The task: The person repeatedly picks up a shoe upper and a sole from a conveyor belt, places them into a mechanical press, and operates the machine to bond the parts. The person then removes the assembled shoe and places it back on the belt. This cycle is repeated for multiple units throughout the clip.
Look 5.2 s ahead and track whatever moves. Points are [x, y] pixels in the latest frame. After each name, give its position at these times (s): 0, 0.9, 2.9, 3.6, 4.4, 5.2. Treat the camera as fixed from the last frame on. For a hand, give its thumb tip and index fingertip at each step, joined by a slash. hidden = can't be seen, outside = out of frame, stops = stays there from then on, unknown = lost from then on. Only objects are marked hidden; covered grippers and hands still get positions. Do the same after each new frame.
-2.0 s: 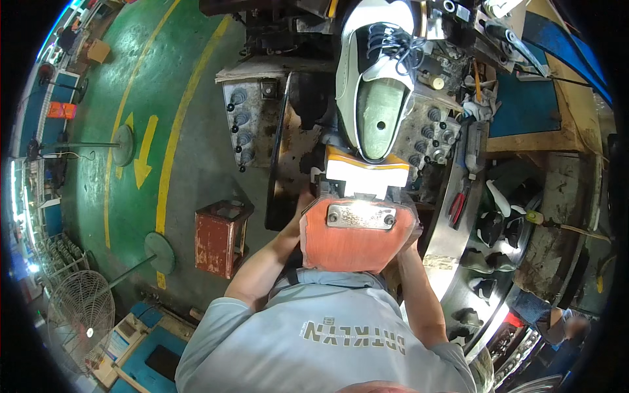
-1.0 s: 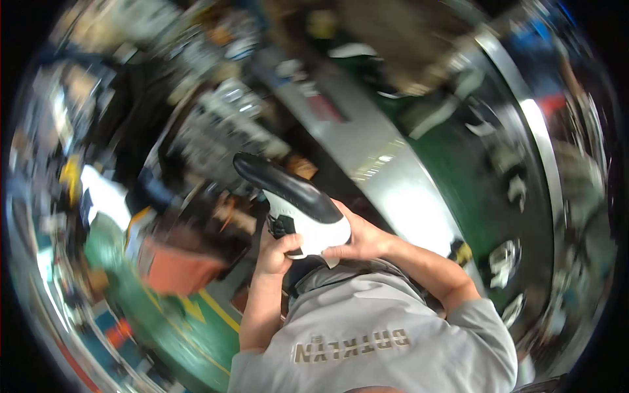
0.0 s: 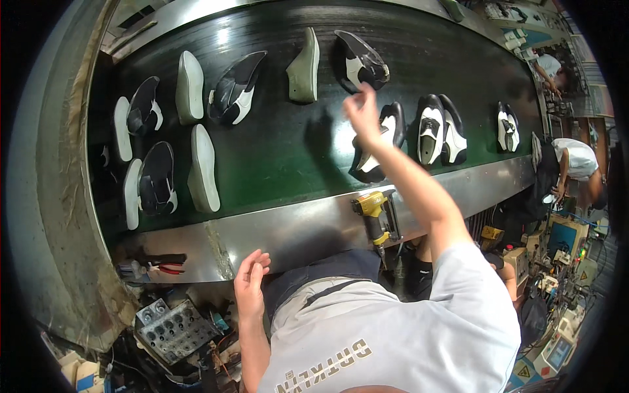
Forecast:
black and white shoe upper: [361, 61] [277, 254] [275, 226] [253, 296] [197, 392] outside
green shoe last with white sole: [304, 67] [304, 67] [262, 280] [286, 345] outside outside
left hand: [258, 264]/[259, 252] [242, 282]/[251, 264] [226, 284]/[231, 270] [214, 334]/[226, 334] outside outside
right hand: [348, 102]/[358, 90] [320, 76]/[337, 75] [273, 180]/[264, 180] [179, 288]/[183, 289] outside outside

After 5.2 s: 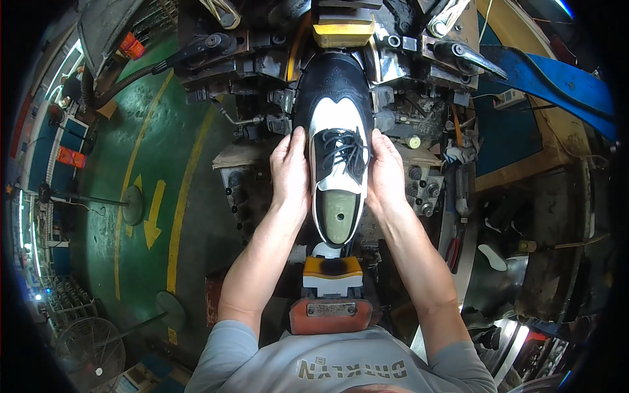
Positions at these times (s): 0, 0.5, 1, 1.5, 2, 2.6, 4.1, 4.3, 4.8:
black and white shoe on a last: hidden hidden hidden hidden hidden hidden [231, 317] [286, 342] [455, 344]
black and white shoe upper: [337, 147] [333, 145] [334, 145] [333, 146] [331, 160] stops
left hand: [296, 127]/[313, 130] [296, 129]/[314, 130] [295, 141]/[308, 135] [293, 134]/[323, 142] [279, 146]/[295, 142] [219, 198]/[206, 188] [221, 350]/[227, 307] [274, 375]/[286, 328] [454, 348]/[450, 336]
right hand: [378, 130]/[369, 134] [374, 131]/[364, 133] [371, 139]/[367, 140] [368, 131]/[348, 134] [387, 159]/[385, 153] [429, 202]/[426, 196] [402, 274]/[394, 270] [418, 300]/[409, 287] [438, 371]/[441, 351]

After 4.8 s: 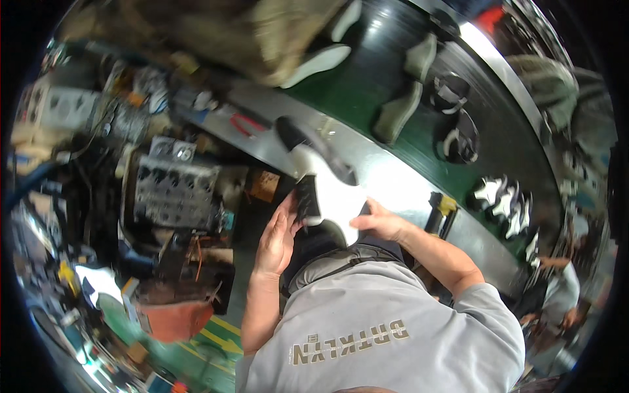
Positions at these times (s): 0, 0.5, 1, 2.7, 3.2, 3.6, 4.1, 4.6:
black and white shoe on a last: [322, 182] [494, 157] [486, 159] [486, 159] [486, 159] [486, 159] [486, 159] hidden
black and white shoe upper: [459, 138] [459, 138] [463, 141] [390, 158] [380, 160] [361, 187] [227, 235] [134, 280]
green shoe last with white sole: [397, 113] [397, 113] [397, 113] [353, 179] [363, 192] [373, 245] [246, 307] [155, 333]
left hand: [283, 213]/[295, 191] [358, 193]/[361, 186] [400, 172]/[401, 164] [339, 157]/[351, 151] [329, 173]/[337, 166] [337, 175]/[350, 175] [187, 249]/[206, 248] [118, 304]/[118, 289]
right hand: [350, 225]/[341, 193] [497, 168]/[490, 165] [454, 154]/[456, 153] [439, 133]/[427, 128] [425, 114]/[414, 112] [372, 113]/[363, 116] [182, 155]/[180, 165] [104, 251]/[110, 261]

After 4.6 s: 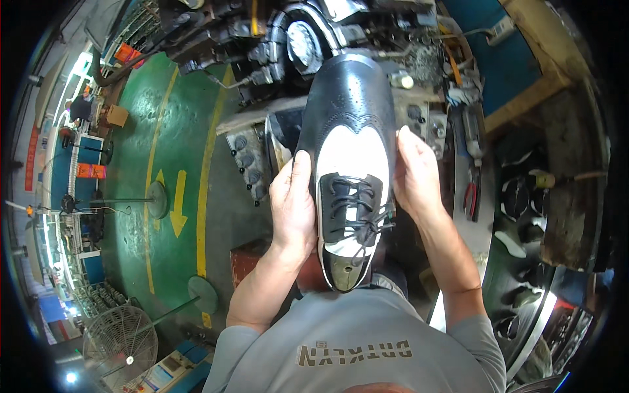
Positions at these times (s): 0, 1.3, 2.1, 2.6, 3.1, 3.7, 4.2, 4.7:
black and white shoe upper: [349, 172] [303, 77] [308, 77] [301, 74] [303, 89] stops
green shoe last with white sole: [345, 271] [314, 135] [314, 135] [302, 132] stops
left hand: [301, 153]/[325, 147] [276, 74]/[294, 74] [279, 81]/[299, 80] [275, 78]/[301, 78] [234, 142]/[227, 140] [277, 167]/[275, 160] [298, 214]/[300, 208] [249, 204]/[254, 200]
right hand: [405, 129]/[389, 138] [351, 66]/[344, 70] [349, 72]/[343, 72] [344, 59]/[319, 64] [433, 131]/[438, 131] [492, 160]/[483, 151] outside/[513, 384] unknown

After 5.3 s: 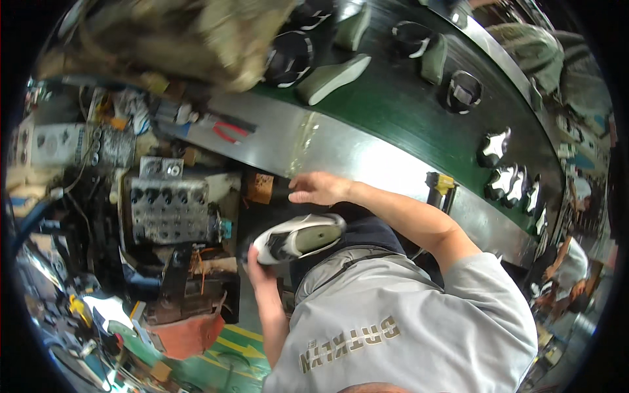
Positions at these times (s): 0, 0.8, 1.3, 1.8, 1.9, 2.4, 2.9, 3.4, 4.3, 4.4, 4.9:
black and white shoe upper: [295, 239] [473, 148] [478, 150] [478, 150] [478, 150] [478, 150] [478, 150] [478, 150] [478, 150] [478, 150] hidden
black and white shoe upper: [464, 92] [464, 92] [432, 153] [370, 149] [353, 147] [352, 141] [392, 157] [379, 151] [291, 208] [281, 215] [166, 276]
green shoe last with white sole: [433, 59] [433, 59] [433, 59] [439, 64] [436, 74] [427, 123] [356, 180] [353, 180] [319, 275] [311, 280] [212, 331]
left hand: [252, 246]/[259, 238] [374, 154]/[372, 151] [437, 143]/[429, 126] [375, 157]/[366, 151] [358, 163]/[345, 153] [362, 166]/[357, 163] [347, 155]/[358, 151] [334, 158]/[338, 152] [238, 224]/[256, 233] [225, 232]/[246, 239] [136, 324]/[135, 305]
right hand: [294, 193]/[299, 187] [486, 134]/[497, 136] [437, 124]/[440, 125] [430, 78]/[444, 77] [428, 89]/[441, 87] [438, 97]/[447, 94] [446, 120]/[435, 113] [441, 105]/[425, 102] [244, 128]/[245, 147] [226, 134]/[227, 154] [102, 267]/[109, 278]

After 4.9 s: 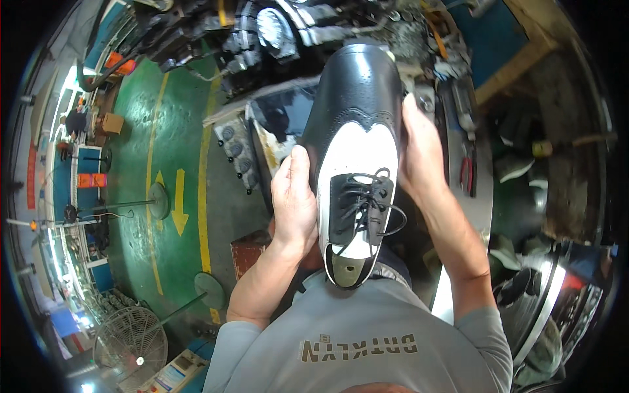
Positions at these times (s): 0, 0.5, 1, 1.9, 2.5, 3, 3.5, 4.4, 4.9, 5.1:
black and white shoe upper: hidden hidden hidden hidden hidden hidden hidden hidden [236, 229] [230, 260]
black and white shoe upper: [356, 167] [289, 77] [289, 70] [298, 70] [294, 66] [296, 72] stops
green shoe last with white sole: [348, 269] [267, 120] [270, 105] [281, 112] [273, 109] stops
left hand: [294, 147]/[326, 140] [243, 72]/[267, 69] [245, 65]/[265, 60] [254, 73]/[269, 67] [256, 97]/[288, 92] [239, 115]/[247, 110] [247, 175]/[244, 166] [321, 198]/[328, 197] [237, 259]/[242, 225] [229, 295]/[231, 249]
right hand: [410, 95]/[380, 99] [327, 45]/[312, 52] [321, 42]/[311, 47] [323, 55]/[313, 55] [319, 52]/[293, 63] [354, 68]/[351, 68] [421, 110]/[419, 107] [401, 187]/[400, 185] [398, 193]/[395, 187] [402, 199]/[395, 193]

